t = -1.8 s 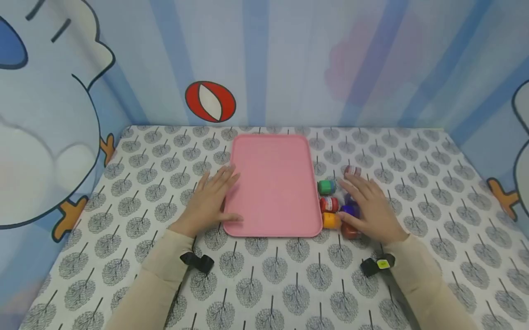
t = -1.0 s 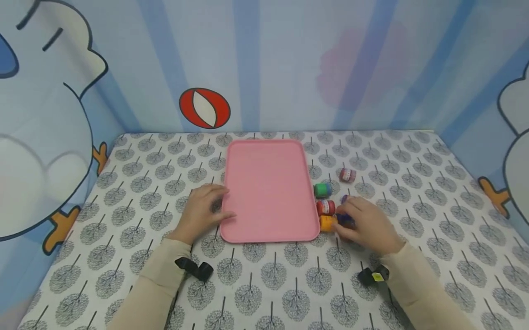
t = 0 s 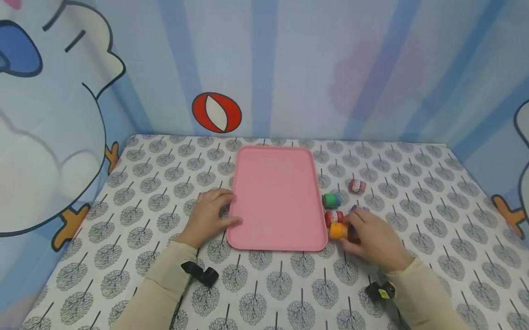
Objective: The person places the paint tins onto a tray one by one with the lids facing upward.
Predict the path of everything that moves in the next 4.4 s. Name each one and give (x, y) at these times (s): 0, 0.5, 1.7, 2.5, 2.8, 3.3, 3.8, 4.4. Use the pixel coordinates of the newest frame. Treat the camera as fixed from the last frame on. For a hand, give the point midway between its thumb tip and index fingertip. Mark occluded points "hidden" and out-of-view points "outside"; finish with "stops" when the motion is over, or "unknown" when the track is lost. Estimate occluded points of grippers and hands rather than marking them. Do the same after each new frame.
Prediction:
yellow paint tin: (338, 231) (333, 224) (291, 233) (284, 233) stops
left hand: (241, 204) (241, 204) (249, 215) stops
right hand: (335, 226) (327, 220) (289, 227) (280, 226) (281, 225) (293, 217) (314, 212) (328, 213)

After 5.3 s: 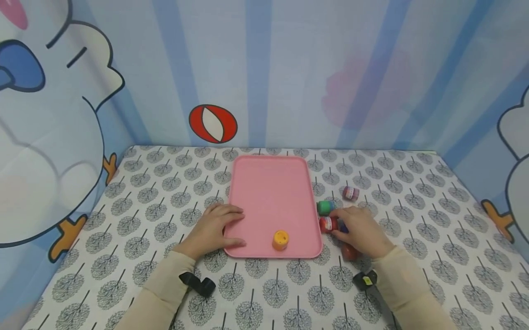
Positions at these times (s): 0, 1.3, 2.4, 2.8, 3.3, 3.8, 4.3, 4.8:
red paint tin: (329, 224) (329, 222) (307, 221) (299, 223) (293, 223) (287, 225) stops
right hand: (325, 220) (322, 218) (303, 217) (296, 217) (291, 217) (285, 218) (281, 219) (281, 220)

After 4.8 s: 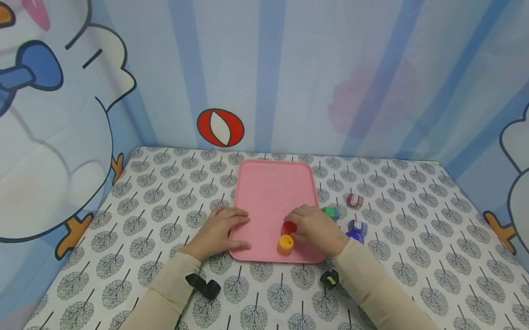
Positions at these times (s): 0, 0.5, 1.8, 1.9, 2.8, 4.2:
right hand: (286, 225) (286, 225) (314, 219) (316, 219) (343, 236) (349, 252)

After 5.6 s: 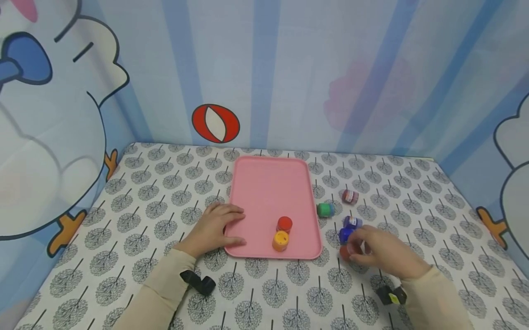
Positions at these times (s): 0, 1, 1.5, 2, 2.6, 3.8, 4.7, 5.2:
brown paint tin: (350, 251) (328, 230) (313, 222) (304, 218) (299, 215) (287, 210) stops
right hand: (343, 248) (321, 228) (308, 217) (299, 213) (293, 210) (283, 207) stops

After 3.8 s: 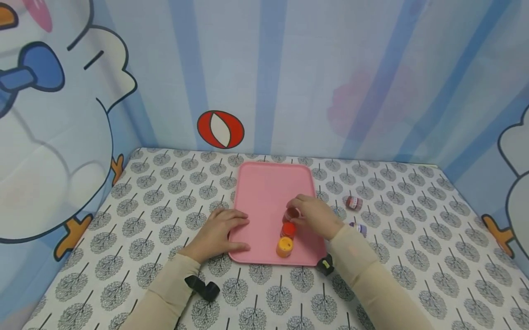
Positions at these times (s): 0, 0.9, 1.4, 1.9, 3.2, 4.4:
right hand: (287, 213) (286, 214) (288, 212) (292, 210) (317, 210) (327, 213)

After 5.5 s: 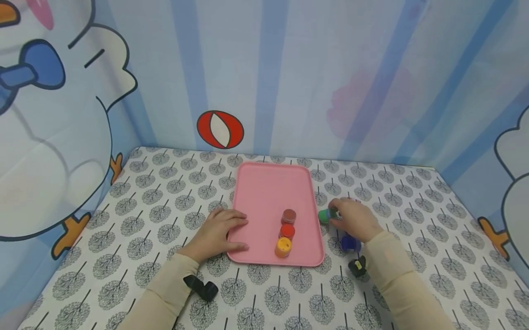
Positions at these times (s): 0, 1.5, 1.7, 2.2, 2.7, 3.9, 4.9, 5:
green paint tin: (327, 215) (314, 208) (310, 209) (303, 209) (299, 208) (293, 206) stops
right hand: (323, 211) (309, 205) (306, 206) (300, 205) (295, 205) (289, 204) (294, 201) (296, 200)

